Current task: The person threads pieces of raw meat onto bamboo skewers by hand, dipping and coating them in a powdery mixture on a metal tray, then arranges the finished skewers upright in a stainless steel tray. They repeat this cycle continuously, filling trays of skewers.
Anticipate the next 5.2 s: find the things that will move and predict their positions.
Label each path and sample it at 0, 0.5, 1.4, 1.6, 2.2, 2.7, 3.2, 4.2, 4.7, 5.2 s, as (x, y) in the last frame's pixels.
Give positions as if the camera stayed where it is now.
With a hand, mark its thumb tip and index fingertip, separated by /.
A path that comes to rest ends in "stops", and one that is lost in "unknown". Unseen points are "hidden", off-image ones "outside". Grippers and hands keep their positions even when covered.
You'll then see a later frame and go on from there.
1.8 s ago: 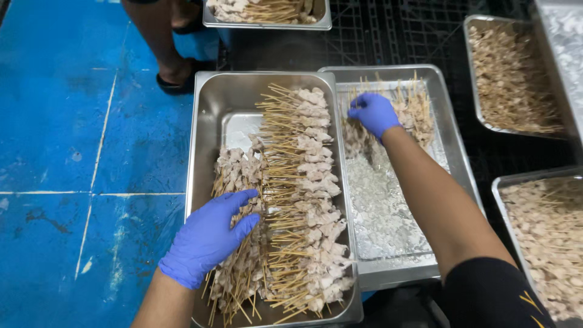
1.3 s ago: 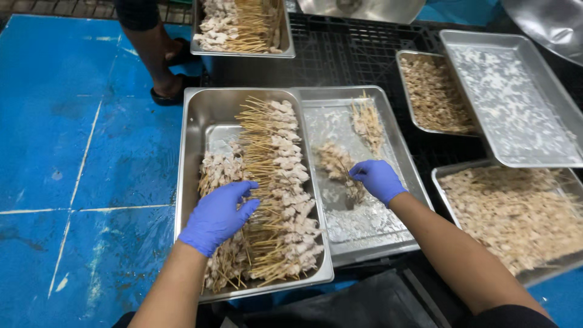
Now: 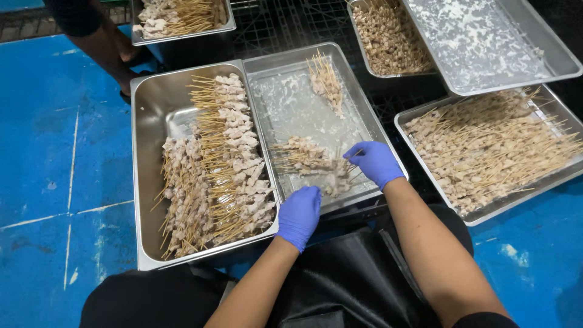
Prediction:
raw meat skewer: hidden (292, 175) (208, 140) (179, 138) (172, 141) hidden hidden hidden hidden hidden
raw meat skewer: (335, 169) (308, 175) (302, 140) (299, 140) (167, 128) hidden hidden hidden hidden hidden
few raw meat skewers: hidden hidden hidden hidden hidden hidden hidden (331, 169) (350, 173) (357, 157)
left hand: (319, 196)/(317, 195) (279, 168)/(281, 167) (173, 128)/(181, 129) (159, 128)/(159, 129) (147, 143)/(151, 136) (165, 156)/(164, 153) (271, 205)/(269, 198) (315, 167)/(313, 166) (304, 175)/(303, 172) (299, 171)/(304, 167)
right hand: (348, 162)/(346, 157) (325, 180)/(315, 170) (331, 130)/(323, 123) (325, 133)/(318, 124) (196, 126)/(187, 120) (286, 126)/(289, 120) (302, 204)/(300, 195) (344, 163)/(339, 162) (362, 157)/(362, 156) (369, 145)/(370, 139)

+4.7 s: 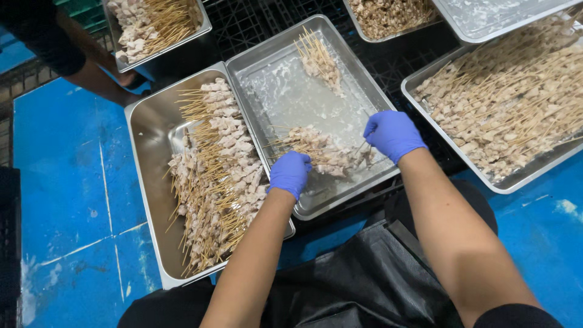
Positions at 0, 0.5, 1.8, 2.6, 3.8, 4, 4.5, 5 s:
raw meat skewer: (323, 167) (323, 170) (185, 149) (178, 142) (178, 142) hidden hidden hidden
few raw meat skewers: (359, 155) (362, 138) (307, 129) (310, 133) (205, 124) (164, 152) (169, 148) hidden
left hand: (311, 166)/(310, 162) (304, 163)/(309, 158) (172, 161)/(180, 154) (303, 130)/(305, 110) (170, 211)/(172, 187) (183, 220)/(187, 199) (191, 222)/(196, 202) (196, 212)/(199, 194)
right hand: (369, 136)/(369, 134) (373, 122)/(372, 115) (320, 122)/(318, 111) (311, 128)/(307, 115) (211, 138)/(208, 136) (156, 157)/(147, 145) (310, 126)/(306, 119) (306, 152)/(307, 148)

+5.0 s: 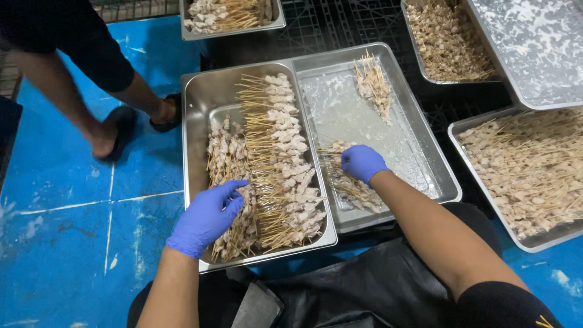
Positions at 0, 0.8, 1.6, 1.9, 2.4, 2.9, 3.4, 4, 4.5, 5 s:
few raw meat skewers: (342, 166) (353, 118) (236, 146) (236, 139) (227, 132) (229, 131) (229, 131) (229, 131) hidden hidden
small bunch of meat skewers: hidden hidden hidden hidden hidden hidden hidden (347, 190) (380, 181) (355, 166)
left hand: (243, 201)/(247, 183) (241, 182)/(238, 169) (212, 135)/(217, 129) (176, 129)/(182, 126) (204, 137)/(206, 135) (210, 134)/(213, 127) (222, 170)/(227, 151) (251, 191)/(252, 180) (274, 195)/(277, 183) (317, 195)/(319, 184)
right hand: (342, 168)/(343, 164) (385, 102)/(379, 89) (241, 140)/(226, 134) (251, 117)/(241, 111) (223, 121)/(214, 117) (309, 124)/(300, 116) (359, 157)/(356, 146) (341, 181)/(340, 181) (384, 164)/(383, 160) (368, 159)/(358, 151)

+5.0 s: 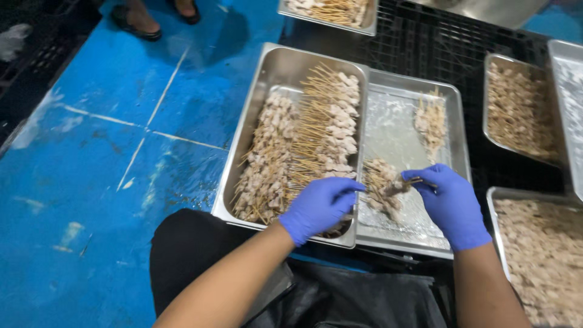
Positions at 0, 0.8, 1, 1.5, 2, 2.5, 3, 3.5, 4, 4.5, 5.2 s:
small bunch of meat skewers: (397, 187) (388, 199) (400, 192) (415, 182) (411, 181) (403, 178) (317, 160) (277, 152) (274, 153) (276, 106) (270, 129)
left hand: (356, 197)/(361, 188) (373, 188)/(373, 179) (363, 177)/(363, 171) (317, 138)/(317, 132) (265, 113)/(264, 108) (289, 127)/(290, 122) (301, 142)/(305, 128) (277, 141)/(278, 127) (273, 134)/(274, 125) (230, 108)/(229, 93) (276, 127)/(276, 116)
right hand: (413, 185)/(406, 173) (398, 194)/(400, 186) (422, 185)/(424, 176) (441, 176)/(445, 168) (436, 175)/(439, 167) (417, 180)/(419, 170) (332, 152)/(333, 142) (286, 136)/(279, 125) (285, 129)/(277, 109) (277, 75)/(274, 68) (275, 112)/(272, 98)

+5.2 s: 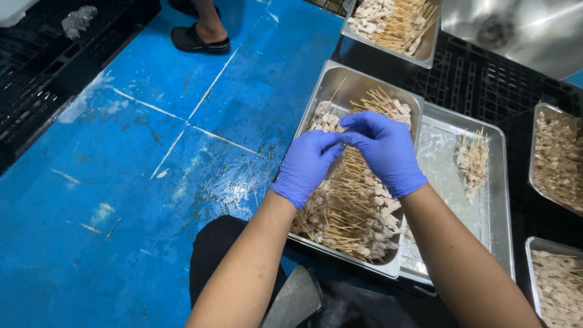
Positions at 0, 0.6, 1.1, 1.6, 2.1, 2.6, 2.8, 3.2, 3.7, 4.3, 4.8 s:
small bunch of meat skewers: (335, 150) (340, 141) (336, 142) (328, 134) (328, 147) (334, 139) (331, 133) (325, 148) (331, 128) (332, 152) (332, 161)
left hand: (342, 149)/(342, 139) (339, 148)/(338, 141) (307, 126)/(308, 121) (314, 131)/(316, 126) (329, 143)/(332, 136) (314, 135)/(317, 133) (317, 134)/(318, 131) (324, 140)/(325, 133) (321, 138)/(321, 122) (333, 145)/(331, 138) (341, 150)/(334, 122)
right hand: (345, 135)/(344, 121) (353, 144)/(350, 127) (383, 125)/(385, 118) (358, 103)/(362, 90) (330, 147)/(329, 134) (375, 113)/(372, 108) (354, 107)/(352, 102) (328, 157)/(320, 140) (343, 120)/(341, 113) (335, 141)/(332, 131) (346, 147)/(343, 139)

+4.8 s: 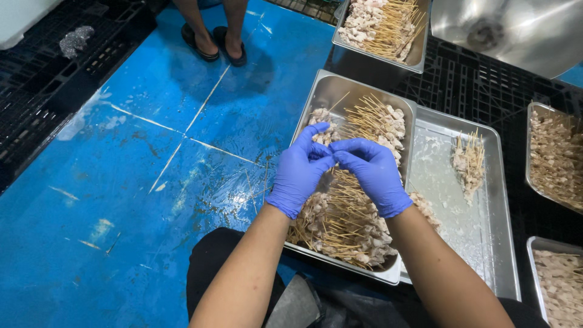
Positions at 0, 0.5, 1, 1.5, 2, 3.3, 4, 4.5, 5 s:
small bunch of meat skewers: (328, 169) (335, 167) (326, 131) stops
raw meat skewer: hidden hidden hidden hidden hidden (405, 236) (448, 225) (337, 162) (322, 125)
few raw meat skewers: hidden hidden hidden hidden hidden (456, 231) (462, 233) (470, 221) (462, 216)
left hand: (334, 159)/(326, 131) (296, 132)/(290, 114) (301, 140)/(301, 130) (312, 128)/(310, 125) (336, 185)/(334, 171) (402, 238)/(398, 234) (460, 213)/(456, 206) (326, 156)/(325, 153) (308, 127)/(308, 124)
right hand: (340, 155)/(336, 147) (365, 153)/(362, 146) (371, 141)/(370, 126) (483, 184)/(478, 178) (400, 217)/(398, 209) (462, 216)/(463, 210) (482, 220)/(479, 207) (502, 209)/(503, 200) (487, 208)/(488, 201)

